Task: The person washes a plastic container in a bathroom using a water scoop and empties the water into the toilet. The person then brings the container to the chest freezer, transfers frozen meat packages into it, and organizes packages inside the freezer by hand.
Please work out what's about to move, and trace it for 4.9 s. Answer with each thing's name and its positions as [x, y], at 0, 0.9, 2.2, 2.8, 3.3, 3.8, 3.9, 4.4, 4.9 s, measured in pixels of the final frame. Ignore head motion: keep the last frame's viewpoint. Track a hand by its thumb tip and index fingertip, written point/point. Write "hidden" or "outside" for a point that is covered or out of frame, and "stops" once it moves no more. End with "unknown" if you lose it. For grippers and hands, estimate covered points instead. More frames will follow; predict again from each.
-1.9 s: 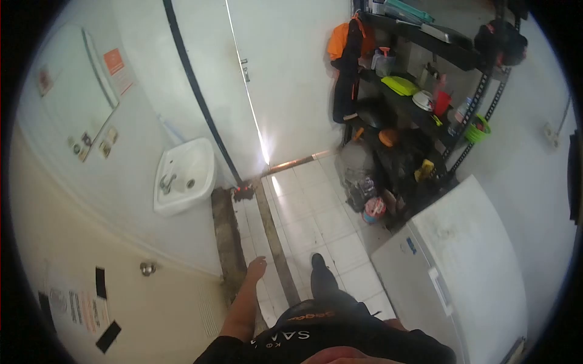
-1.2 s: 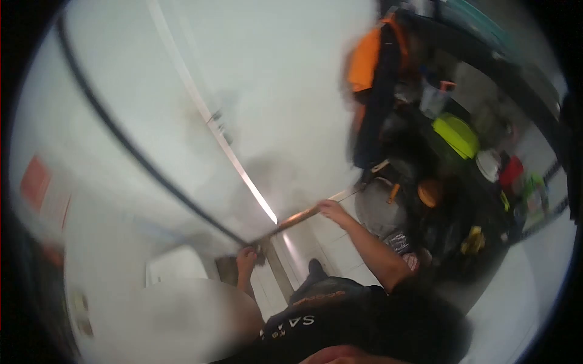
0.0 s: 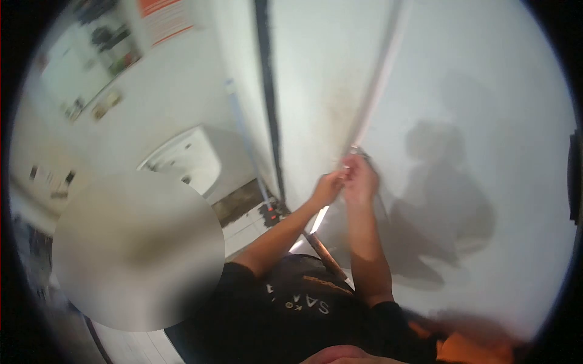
white plastic container with yellow handles: hidden hidden [396, 90] [396, 90] [397, 88] [398, 99] [398, 100] [404, 95] [391, 103]
white door with metal handle and bolt: [455, 173] [456, 196] [477, 165] [484, 165] [476, 183] [472, 190] [472, 190] [479, 178] [490, 176]
left hand: [344, 182]/[348, 178] [304, 228]/[308, 225] [386, 158]/[387, 157] [428, 90]/[424, 89] [425, 84]/[419, 82] [423, 94]/[419, 91] [423, 93]/[419, 91] [426, 75]/[424, 74] [421, 73]/[421, 73]
right hand: [359, 157]/[355, 157] [391, 172]/[389, 175] [446, 160]/[452, 156] [486, 163]/[488, 164] [503, 179]/[503, 181] [503, 184]/[503, 187] [503, 185]/[503, 187] [503, 174]/[502, 175] [502, 172]/[501, 174]

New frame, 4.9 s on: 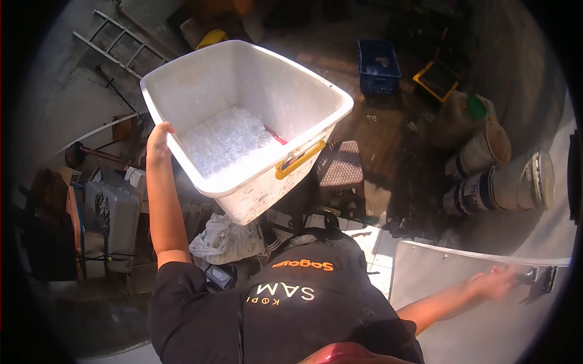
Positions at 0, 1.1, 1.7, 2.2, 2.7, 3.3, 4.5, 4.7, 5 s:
white plastic container with yellow handles: [242, 132] [262, 248] [286, 271] [312, 294] [348, 316] outside outside outside outside
left hand: [171, 127]/[170, 128] [222, 335]/[215, 329] outside outside outside unknown
right hand: [513, 265]/[510, 266] [455, 354]/[473, 335] unknown

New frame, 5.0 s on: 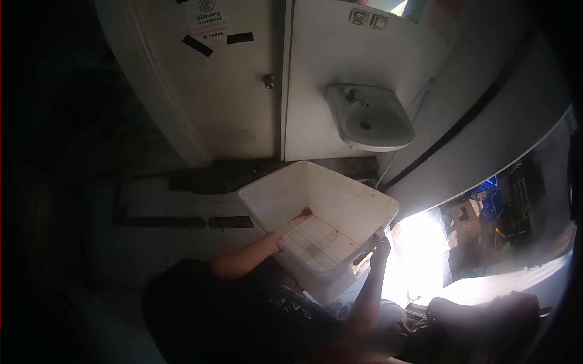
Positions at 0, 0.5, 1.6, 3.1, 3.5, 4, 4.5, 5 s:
white plastic container with yellow handles: [319, 227] [215, 191] [186, 201] [201, 145] [212, 135] [227, 126] [231, 100] [228, 89]
cream door with taped sign and round knob: [223, 68] [223, 68] [218, 42] [181, 46] stops
left hand: [293, 238]/[294, 236] [219, 221]/[218, 218] [202, 213]/[193, 214] [186, 220]/[195, 230] [187, 208]/[198, 217] [226, 197]/[227, 198] [224, 171]/[222, 169] [209, 129]/[207, 127]
right hand: [376, 235]/[375, 237] [289, 155]/[292, 151] [265, 77]/[274, 83] [226, 117]/[226, 111] [237, 92]/[233, 88] [239, 76]/[233, 75] [258, 48]/[254, 46] [241, 115]/[243, 109]

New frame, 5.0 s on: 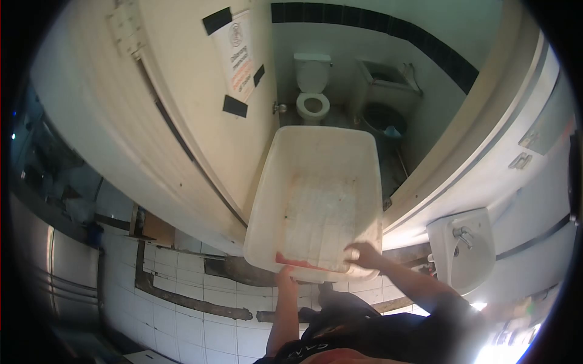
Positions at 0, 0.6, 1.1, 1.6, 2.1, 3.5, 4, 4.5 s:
white plastic container with yellow handles: [317, 205] [317, 192] [330, 146] [322, 117] [313, 120] [324, 122] stops
light blue water scoop: [392, 132] [392, 132] [392, 132] [392, 132] [392, 132] [376, 115] [340, 105] [325, 96]
left hand: [291, 268]/[286, 261] [291, 207]/[287, 204] [308, 148]/[305, 151] [306, 119]/[304, 123] [302, 124]/[298, 128] [312, 116]/[310, 120] [314, 111]/[312, 115] [309, 111]/[306, 117]
right hand: [347, 258]/[347, 245] [341, 230]/[341, 223] [368, 178]/[371, 171] [380, 154]/[384, 153] [370, 129]/[371, 130] [377, 120]/[377, 121] [344, 115]/[343, 117] [330, 115]/[328, 113]

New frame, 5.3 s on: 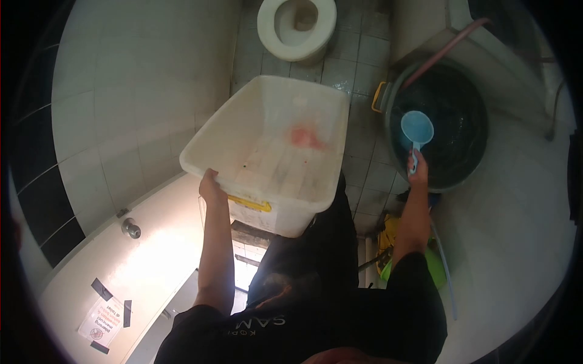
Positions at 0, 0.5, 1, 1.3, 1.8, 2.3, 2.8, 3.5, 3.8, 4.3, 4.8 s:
white plastic container with yellow handles: [271, 155] [219, 158] [159, 127] [173, 93] [175, 103] [150, 96] [179, 49] [166, 41] [168, 37] [156, 105] [245, 312]
light blue water scoop: [417, 130] [422, 149] [238, 93] [132, 102] [447, 114] [463, 137] stops
left hand: [214, 170]/[215, 170] [138, 200]/[141, 196] [63, 176]/[69, 175] [63, 127]/[70, 127] [68, 105]/[75, 109] [54, 73]/[62, 77] unknown
right hand: [415, 151]/[412, 149] [423, 192]/[418, 185] [307, 196]/[286, 169] [205, 165]/[196, 149] [429, 151]/[437, 136] [269, 70]/[271, 72] [322, 77]/[318, 70] [277, 101]/[276, 89] [289, 95]/[288, 83] [437, 93]/[429, 60] [402, 242]/[411, 194]

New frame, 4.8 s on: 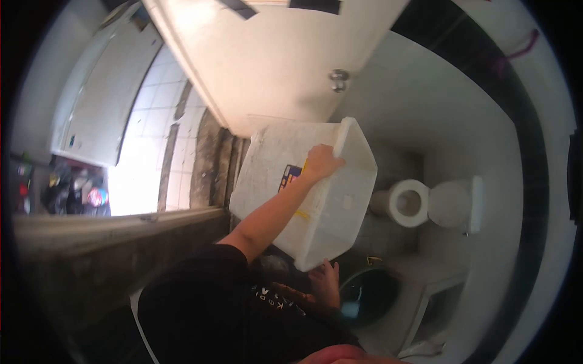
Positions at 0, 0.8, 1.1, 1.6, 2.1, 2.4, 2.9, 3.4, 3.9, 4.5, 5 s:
white plastic container with yellow handles: [305, 189] [185, 149] [151, 146] [119, 137] [102, 118] [101, 108] [101, 123] [105, 117] [97, 95] [97, 95] hidden
cream door with taped sign and round knob: [269, 50] [269, 50] [269, 50] [269, 50] [269, 50] [269, 50] [269, 50] [269, 50] [269, 50] [310, 8] outside
left hand: [347, 164]/[337, 162] [174, 118]/[170, 120] [143, 116]/[141, 119] [85, 123]/[83, 126] [85, 125]/[82, 132] [97, 139]/[95, 145] [102, 182]/[101, 187] [112, 174]/[111, 180] [133, 147]/[135, 143] outside outside
right hand: [334, 263]/[342, 263] [344, 199]/[358, 197] [300, 164]/[314, 160] [231, 113]/[237, 111] [180, 95]/[184, 96] [156, 79]/[160, 81] [176, 81]/[183, 84] [184, 90]/[191, 92] [238, 74]/[246, 77] [331, 70]/[340, 70] [274, 87]/[292, 86]

